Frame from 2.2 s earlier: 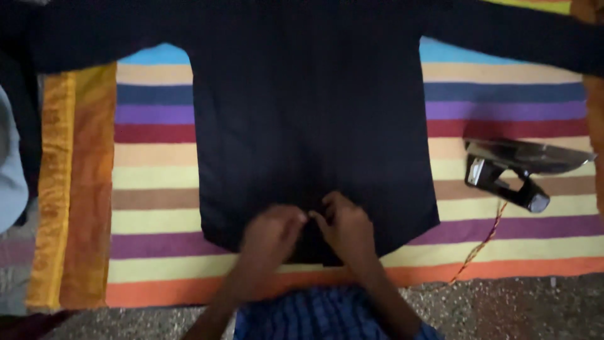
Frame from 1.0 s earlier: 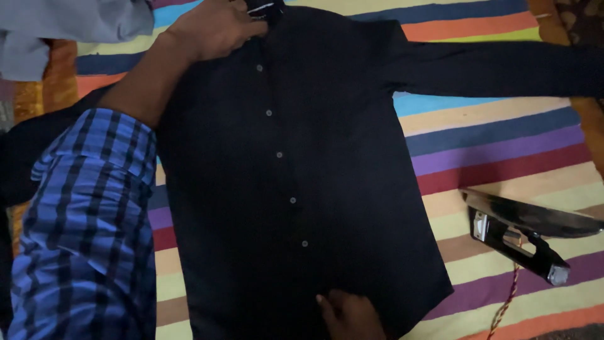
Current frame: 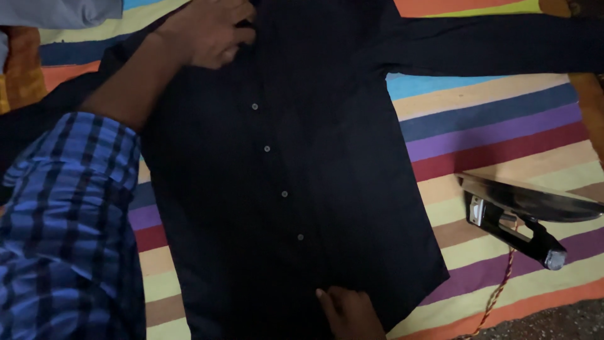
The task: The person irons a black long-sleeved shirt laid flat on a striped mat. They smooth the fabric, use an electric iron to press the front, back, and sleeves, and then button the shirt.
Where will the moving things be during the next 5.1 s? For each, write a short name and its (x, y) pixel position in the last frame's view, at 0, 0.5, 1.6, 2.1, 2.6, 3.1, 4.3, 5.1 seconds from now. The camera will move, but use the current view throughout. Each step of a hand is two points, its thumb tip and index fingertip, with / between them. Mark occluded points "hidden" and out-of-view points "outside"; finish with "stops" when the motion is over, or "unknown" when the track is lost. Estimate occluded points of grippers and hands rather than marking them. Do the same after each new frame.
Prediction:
black long-sleeved shirt: (278, 148) (284, 148) (266, 236) stops
left hand: (237, 50)/(249, 37) (247, 46)/(249, 34) (190, 252)/(159, 220) (192, 279)/(157, 246) (190, 270)/(155, 242) (189, 270)/(152, 243) (186, 268)/(153, 240) outside
right hand: (322, 292)/(328, 312) (321, 305)/(328, 321) (325, 308)/(335, 296) (240, 240)/(250, 200) (269, 194)/(280, 189) (268, 177)/(275, 176) (279, 232)/(291, 235) (487, 281)/(527, 275)

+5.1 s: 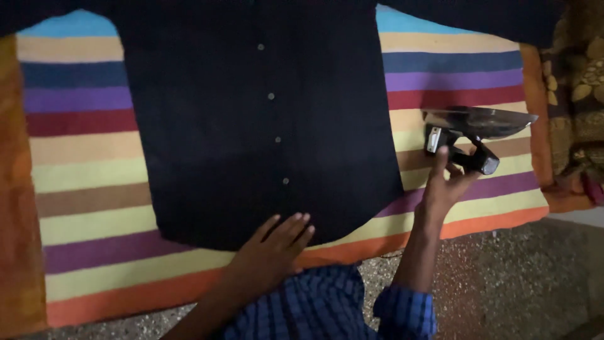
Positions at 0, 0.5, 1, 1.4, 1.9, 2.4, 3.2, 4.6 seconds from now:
black and silver electric iron: (470, 134) (445, 119) (252, 178) (232, 157) (214, 142) (214, 110) (212, 102) (192, 61)
left hand: (300, 268)/(306, 222) (200, 240)/(178, 209) (188, 240)/(174, 213) (235, 150)/(206, 130) (220, 129)/(197, 109) (218, 81)/(201, 63) (225, 78)/(211, 60) (206, 38)/(193, 13)
right hand: (442, 154)/(471, 153) (442, 103)/(458, 111) (247, 170)/(257, 186) (257, 136)/(253, 127) (256, 127)/(263, 100) (257, 125)/(263, 98) (257, 127)/(261, 98) (258, 121)/(262, 94)

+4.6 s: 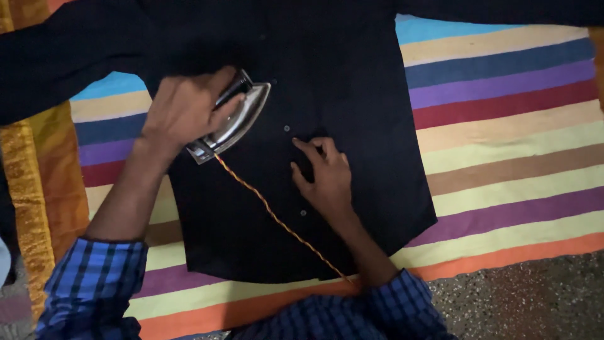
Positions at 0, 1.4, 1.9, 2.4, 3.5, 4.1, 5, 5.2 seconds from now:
black and silver electric iron: (229, 115) (233, 84) (233, 71) (212, 53) (226, 8) (266, 67) outside (587, 110)
left hand: (240, 95)/(228, 72) (246, 60)/(233, 31) (249, 51)/(241, 17) (219, 19)/outside outside (288, 14)/outside (494, 209)/(512, 188) (371, 221)/(368, 214)
right hand: (293, 166)/(296, 140) (295, 164)/(298, 140) (295, 164)/(298, 140) (297, 163)/(300, 139) (300, 161)/(302, 136) (345, 142)/(341, 122) (563, 151)/(600, 139) (546, 147)/(603, 137)

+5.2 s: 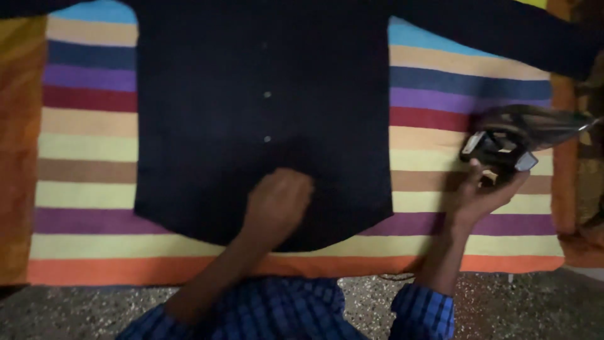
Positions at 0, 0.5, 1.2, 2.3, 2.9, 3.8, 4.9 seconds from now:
black long-sleeved shirt: (265, 94) (265, 94) (255, 82) (251, 86) (251, 94) (251, 99) (249, 93)
left hand: (307, 189)/(305, 182) (249, 169)/(237, 166) (228, 161)/(221, 165) (234, 155)/(230, 161) (229, 159)/(227, 166) (228, 158)/(231, 165) (228, 157)/(229, 160)
right hand: (476, 159)/(521, 160) (305, 181)/(303, 177) (244, 177)/(250, 173) (254, 158)/(259, 155) (252, 163)/(256, 157) (235, 177)/(241, 166) (238, 164)/(238, 160)

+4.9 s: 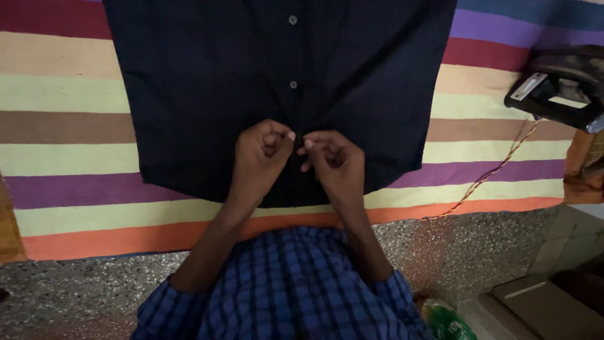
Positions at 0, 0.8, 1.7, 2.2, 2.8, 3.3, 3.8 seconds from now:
left hand: (294, 136)/(295, 139) (293, 136)/(294, 137) outside outside outside outside outside
right hand: (307, 145)/(305, 138) (304, 141)/(303, 139) outside outside outside outside outside

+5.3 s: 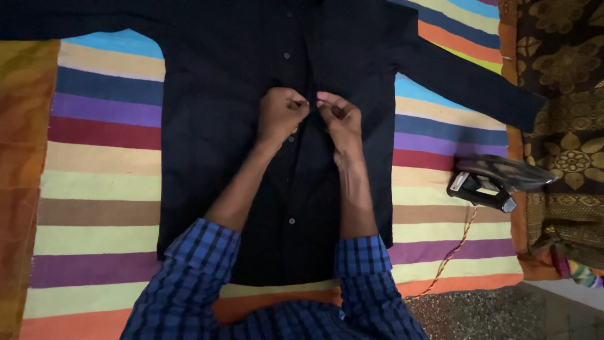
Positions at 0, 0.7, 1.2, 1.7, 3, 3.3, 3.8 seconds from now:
left hand: (307, 105)/(307, 104) (301, 92)/(301, 103) (289, 82)/(304, 101) (289, 95)/(282, 97) (295, 97)/(295, 98) stops
right hand: (320, 105)/(319, 96) (321, 107)/(318, 96) (300, 103)/(310, 98) (309, 100)/(307, 94) (305, 98)/(303, 93) (308, 96)/(301, 93) (293, 103)/(298, 96)

